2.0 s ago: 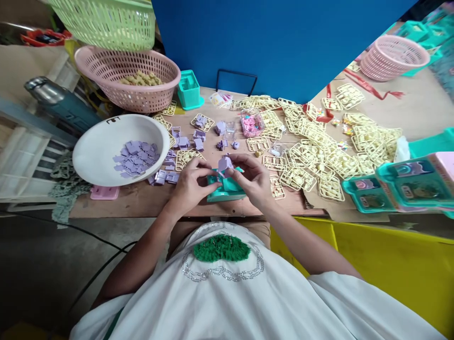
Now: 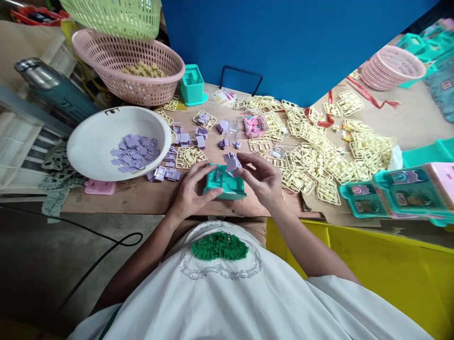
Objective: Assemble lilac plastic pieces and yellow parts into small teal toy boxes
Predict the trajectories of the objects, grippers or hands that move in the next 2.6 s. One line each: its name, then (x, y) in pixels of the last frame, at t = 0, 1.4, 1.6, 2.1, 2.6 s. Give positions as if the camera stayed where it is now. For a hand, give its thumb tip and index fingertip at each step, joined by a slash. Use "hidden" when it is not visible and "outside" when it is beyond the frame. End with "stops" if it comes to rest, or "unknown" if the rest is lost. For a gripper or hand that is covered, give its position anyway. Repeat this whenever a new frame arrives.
left hand: (222, 188)/(217, 165) (220, 179)/(222, 171) stops

